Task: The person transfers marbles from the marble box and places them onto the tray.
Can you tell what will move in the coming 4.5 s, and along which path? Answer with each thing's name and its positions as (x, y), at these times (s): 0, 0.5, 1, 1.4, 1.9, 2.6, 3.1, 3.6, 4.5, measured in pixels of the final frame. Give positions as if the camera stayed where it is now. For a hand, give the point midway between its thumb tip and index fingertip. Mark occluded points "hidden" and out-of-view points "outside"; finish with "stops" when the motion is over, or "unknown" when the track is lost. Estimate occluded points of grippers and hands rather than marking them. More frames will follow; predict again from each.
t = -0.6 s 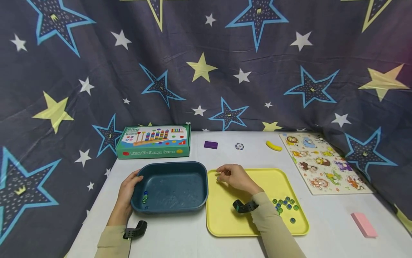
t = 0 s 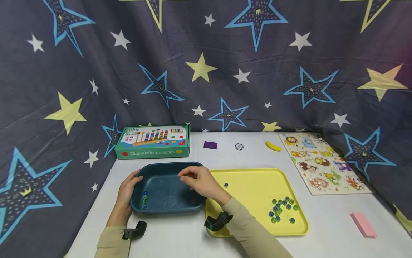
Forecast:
dark green glass marble: hidden hidden hidden hidden hidden (171, 193) (198, 172) (220, 171) (219, 178)
right hand: (185, 178) (158, 195) (149, 204) (149, 209) (152, 210) (175, 194) (204, 173) (225, 172) (224, 181)

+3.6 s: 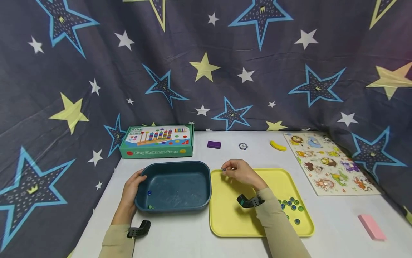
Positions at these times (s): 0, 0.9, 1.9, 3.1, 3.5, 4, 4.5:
green glass marble: hidden hidden hidden (148, 205) (148, 206) (149, 207) (165, 192)
right hand: (228, 172) (228, 181) (197, 176) (155, 204) (154, 210) (155, 209) (171, 193)

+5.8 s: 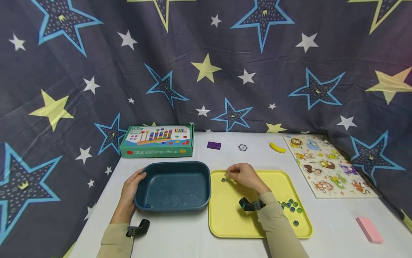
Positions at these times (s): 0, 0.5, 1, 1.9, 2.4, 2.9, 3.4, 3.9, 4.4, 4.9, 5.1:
green glass marble: (227, 176) (227, 179) (227, 180) (272, 211) stops
blue glass marble: (147, 206) (147, 206) (147, 206) (147, 206) (147, 206) (147, 206) (145, 206) (146, 206) (158, 193) (183, 182) (196, 176)
right hand: (233, 175) (233, 180) (233, 178) (183, 182) (161, 195) (156, 201) (152, 208) (152, 209) (163, 194) (187, 184) (201, 178)

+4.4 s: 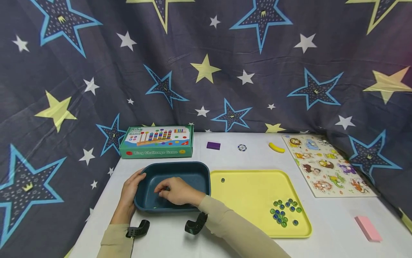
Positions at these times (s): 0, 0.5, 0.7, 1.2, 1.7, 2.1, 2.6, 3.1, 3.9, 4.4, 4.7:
blue glass marble: (158, 193) (182, 182) (196, 176) (217, 169) (234, 174) (231, 179) (231, 180) (235, 185) stops
right hand: (162, 194) (186, 185) (200, 178) (222, 171) (238, 175) (237, 179) (236, 180) (237, 173) (178, 183) (163, 200) (159, 203)

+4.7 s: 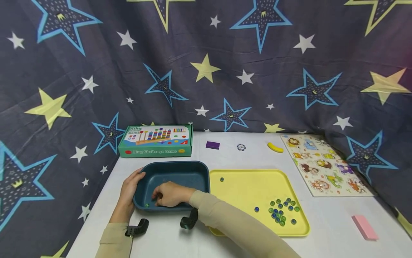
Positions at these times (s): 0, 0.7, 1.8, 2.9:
green glass marble: (147, 205) (145, 205) (194, 167) (228, 178)
right hand: (159, 202) (152, 208) (201, 167) (234, 179)

